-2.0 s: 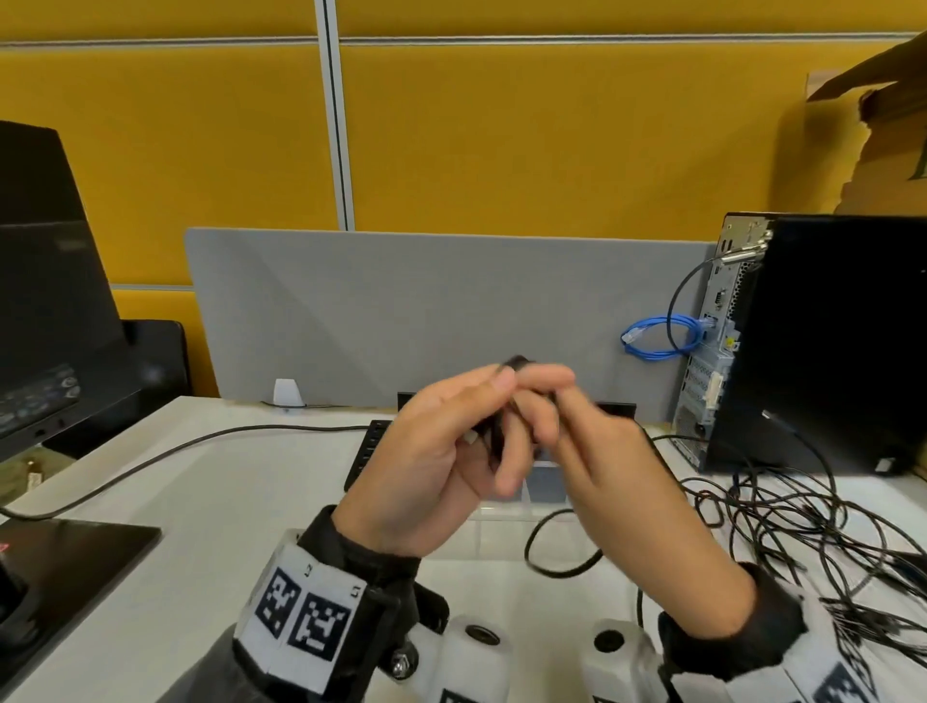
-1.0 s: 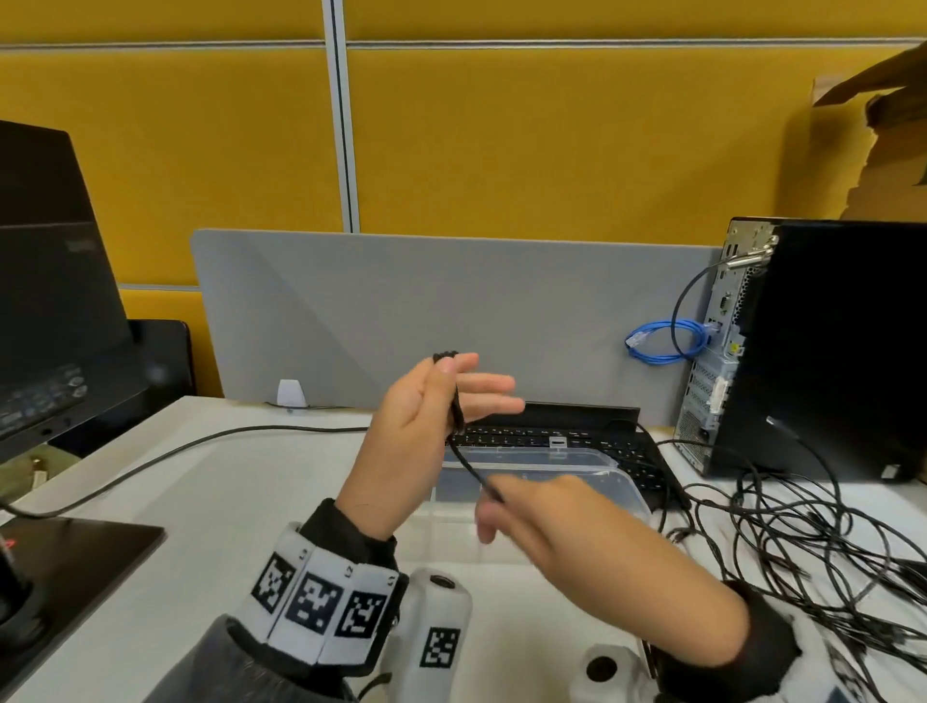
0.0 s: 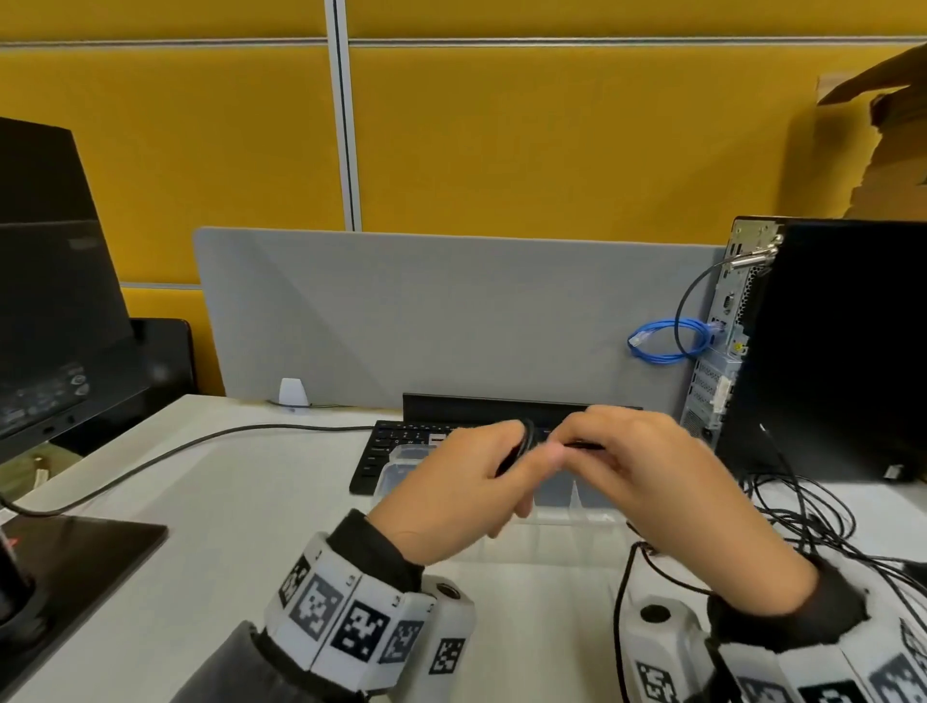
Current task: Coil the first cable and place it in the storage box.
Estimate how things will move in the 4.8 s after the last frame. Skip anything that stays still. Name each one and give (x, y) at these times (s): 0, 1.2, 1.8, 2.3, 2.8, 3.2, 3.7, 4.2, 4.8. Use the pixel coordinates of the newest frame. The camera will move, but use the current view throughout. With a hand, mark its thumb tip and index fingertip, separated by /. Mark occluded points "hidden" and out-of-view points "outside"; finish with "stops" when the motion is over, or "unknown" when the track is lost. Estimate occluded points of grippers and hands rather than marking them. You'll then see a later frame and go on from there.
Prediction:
short black USB cable: (524, 441) (547, 488) (486, 406) (490, 450) (505, 410) (520, 426) (504, 421) (505, 421) (513, 411)
left hand: (565, 449)/(526, 480) (543, 402)/(507, 472) (533, 401)/(509, 444) (528, 452)/(507, 473) (481, 367)/(514, 379) (503, 372)/(536, 386) (479, 374)/(516, 388) (494, 389)/(513, 390) (501, 387)/(523, 379)
right hand: (549, 448)/(539, 457) (554, 424)/(540, 415) (504, 473)/(504, 483) (527, 443)/(487, 446) (543, 405)/(529, 417) (580, 388)/(561, 401) (508, 448)/(524, 395) (523, 428)/(530, 422) (536, 422)/(517, 397)

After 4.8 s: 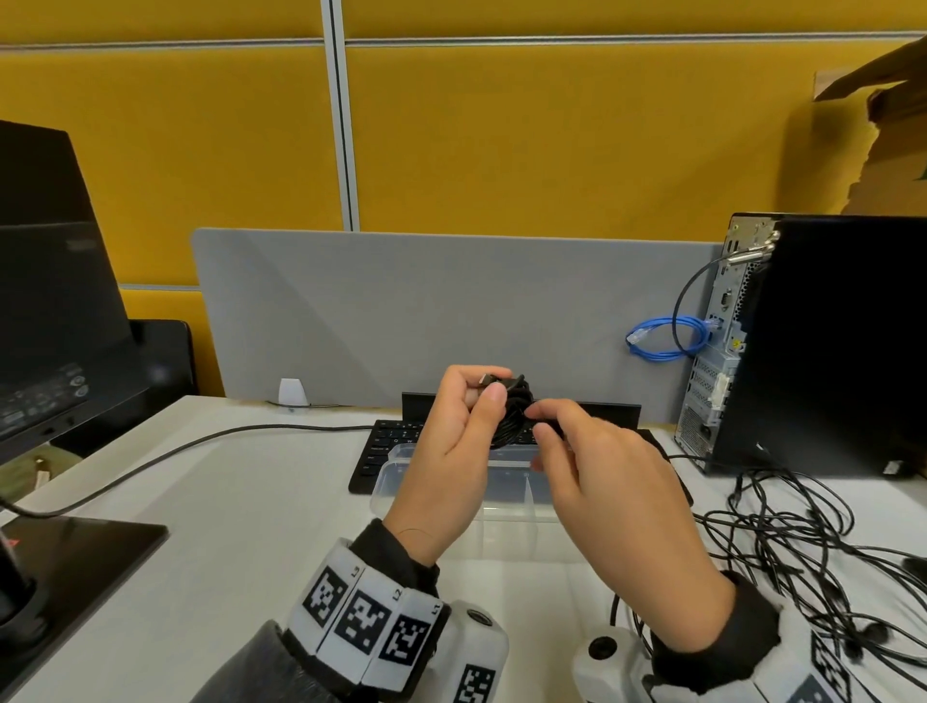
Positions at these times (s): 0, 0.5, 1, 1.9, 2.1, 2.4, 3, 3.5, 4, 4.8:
short black USB cable: (510, 409) (524, 407) (523, 401) (520, 433) (515, 438) (502, 439) (405, 479) (408, 503) (404, 500) (403, 509)
left hand: (497, 385)/(519, 376) (528, 410)/(535, 393) (529, 408)/(530, 391) (501, 376)/(505, 403) (500, 384)/(513, 403) (478, 379)/(487, 413) (392, 502)/(376, 445) (392, 515)/(389, 471) (389, 513)/(388, 472) (389, 507)/(389, 462)
right hand: (533, 419)/(514, 395) (538, 423)/(519, 415) (527, 410)/(511, 427) (551, 398)/(517, 390) (521, 414)/(514, 391) (507, 416)/(500, 404) (395, 457)/(403, 445) (393, 498)/(397, 493) (416, 508)/(396, 487) (421, 446)/(405, 436)

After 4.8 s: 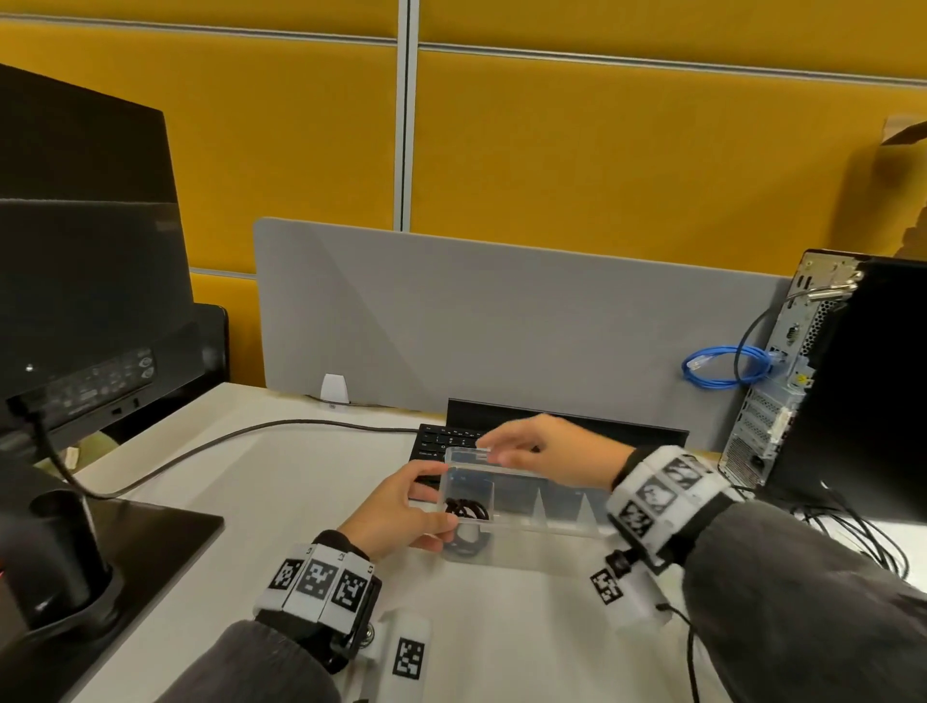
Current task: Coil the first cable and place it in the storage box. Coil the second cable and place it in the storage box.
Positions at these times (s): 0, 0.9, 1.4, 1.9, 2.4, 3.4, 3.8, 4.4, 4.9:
long black USB cable: hidden (747, 620) (840, 425) (658, 355) (667, 272) (752, 465) (805, 358) (656, 479) (625, 459)
left hand: (457, 517)/(455, 470) (694, 592)/(686, 519) (755, 410)/(728, 455) (444, 291)/(461, 324) (434, 276)/(460, 287) (706, 445)/(674, 459) (589, 350)/(607, 380) (598, 396)/(605, 423) (562, 361)/(568, 382)
right hand: (493, 457)/(472, 445) (745, 633)/(763, 661) outside (906, 447)/outside (910, 397)/(899, 441) (811, 488)/(834, 561) outside (750, 430)/(754, 459) (761, 543)/(716, 494)

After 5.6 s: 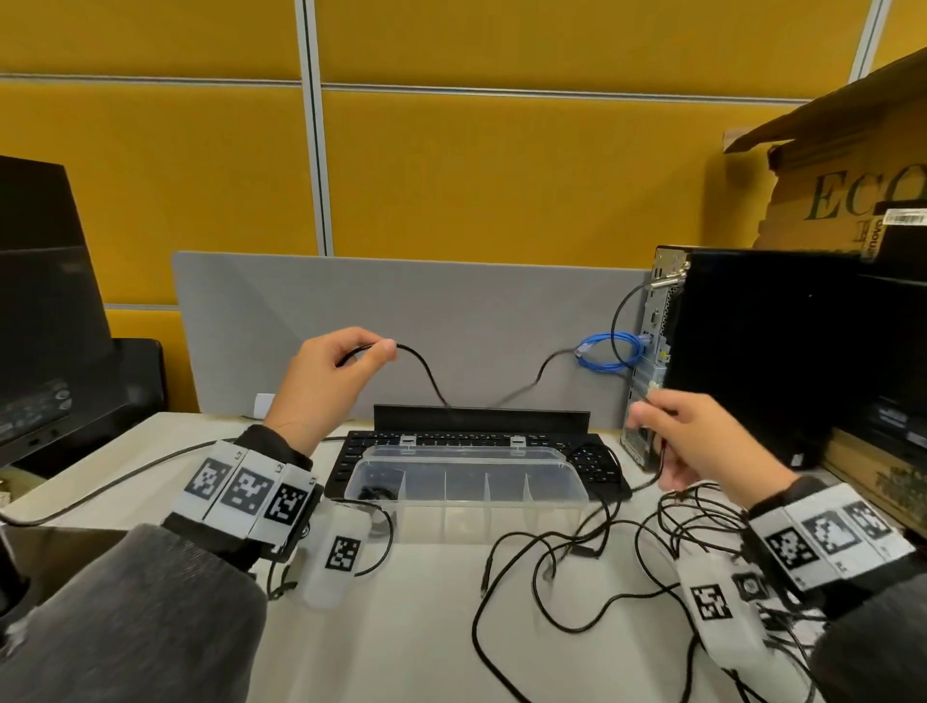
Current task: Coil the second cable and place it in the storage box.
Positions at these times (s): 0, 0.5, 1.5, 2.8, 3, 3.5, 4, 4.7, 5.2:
long black USB cable: (471, 406) (529, 414) (517, 354) (460, 423) (420, 399) (446, 392) (460, 408) (456, 407) (420, 375)
left hand: (392, 341)/(404, 355) (520, 408)/(523, 424) (428, 381)/(439, 407) (476, 375)/(520, 389) (429, 369)/(448, 357) (444, 349)/(493, 359) (468, 368)/(511, 402) (479, 415)/(463, 447) (412, 351)/(413, 388)
right hand: (630, 407)/(627, 422) (534, 415)/(537, 461) (631, 345)/(623, 372) (466, 424)/(453, 419) (452, 438)/(457, 466) (463, 442)/(459, 470) (489, 390)/(478, 415) (585, 371)/(594, 398) (523, 390)/(519, 345)

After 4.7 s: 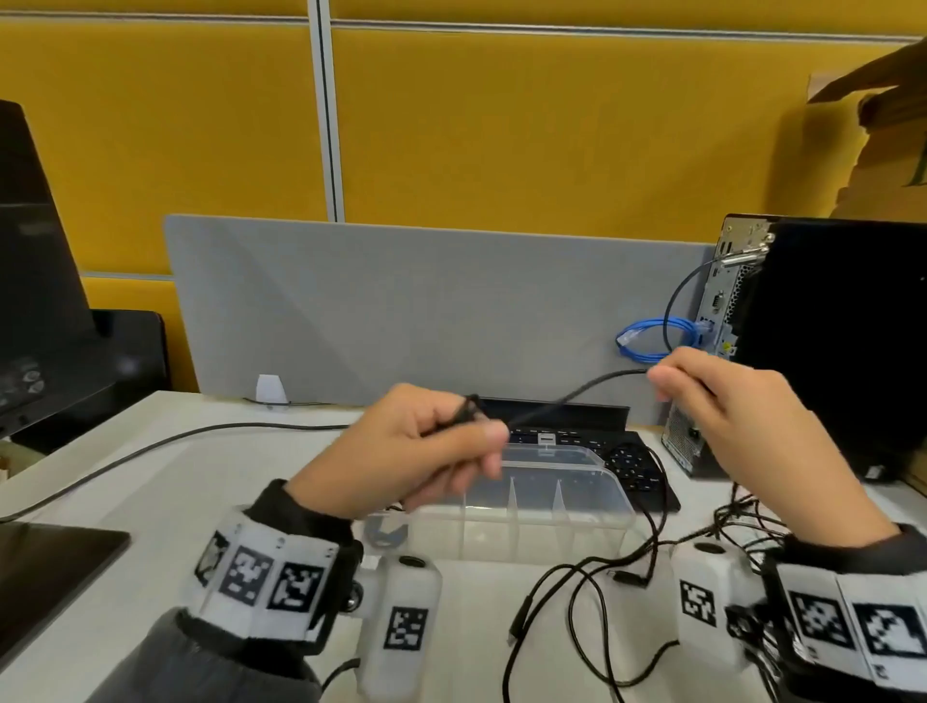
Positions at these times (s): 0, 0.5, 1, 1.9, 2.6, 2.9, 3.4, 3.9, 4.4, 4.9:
long black USB cable: (485, 415) (440, 375) (466, 388) (490, 420) (279, 351) (306, 364) (297, 377) (467, 419) (490, 424) (448, 366)
left hand: (519, 432)/(497, 474) (431, 342)/(431, 394) (459, 351)/(500, 345) (507, 459)/(525, 406) (302, 342)/(296, 346) (330, 358)/(323, 383) (313, 386)/(318, 402) (511, 438)/(489, 468) (507, 394)/(520, 455) (483, 361)/(505, 385)
right hand: (656, 372)/(662, 406) (577, 397)/(567, 335) (459, 498)/(471, 535) (530, 454)/(535, 473) (787, 365)/(792, 380) (858, 347)/(838, 312) (676, 414)/(682, 401) (555, 385)/(542, 412) (516, 421)/(506, 436) (489, 454)/(468, 441)

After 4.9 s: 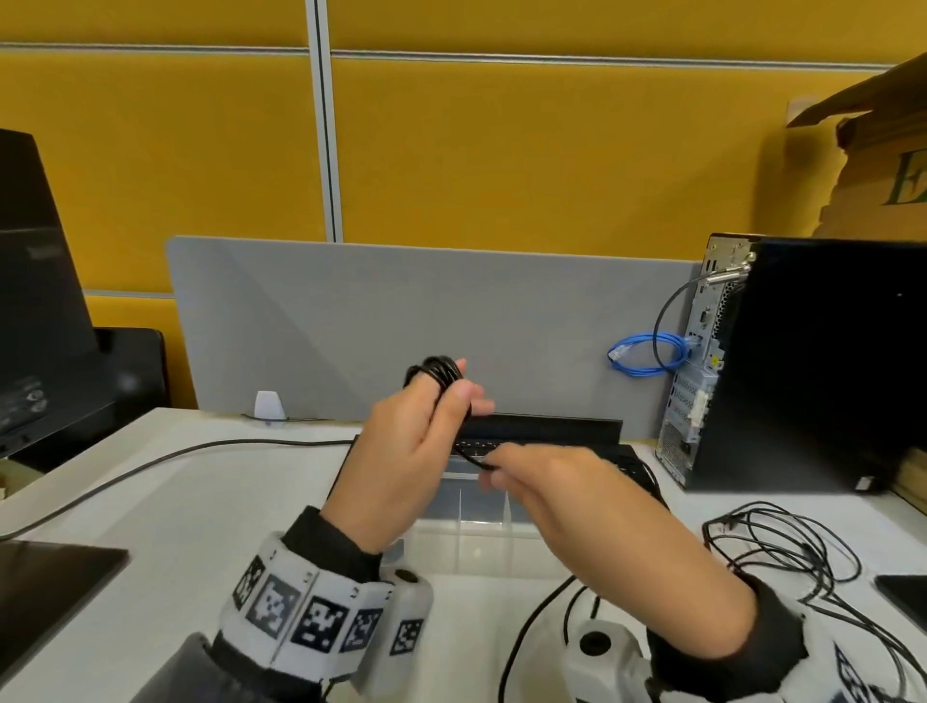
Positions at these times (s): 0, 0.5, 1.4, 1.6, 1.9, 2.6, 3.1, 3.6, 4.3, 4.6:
long black USB cable: (440, 384) (416, 365) (514, 450) (499, 447) (525, 445) (503, 445) (477, 423) (474, 417) (533, 460) (514, 442)
left hand: (474, 380)/(495, 401) (428, 334)/(463, 343) (535, 414)/(525, 450) (516, 398)/(494, 443) (513, 397)/(518, 444) (496, 399)/(510, 443) (473, 390)/(466, 430) (476, 384)/(475, 424) (531, 426)/(547, 449) (517, 409)/(517, 432)
right hand: (481, 469)/(461, 456) (507, 482)/(495, 496) (509, 411)/(512, 445) (538, 416)/(519, 438) (574, 376)/(547, 386) (486, 448)/(485, 420) (547, 387)/(551, 388) (503, 421)/(507, 441) (540, 396)/(520, 412) (539, 413)/(514, 393)

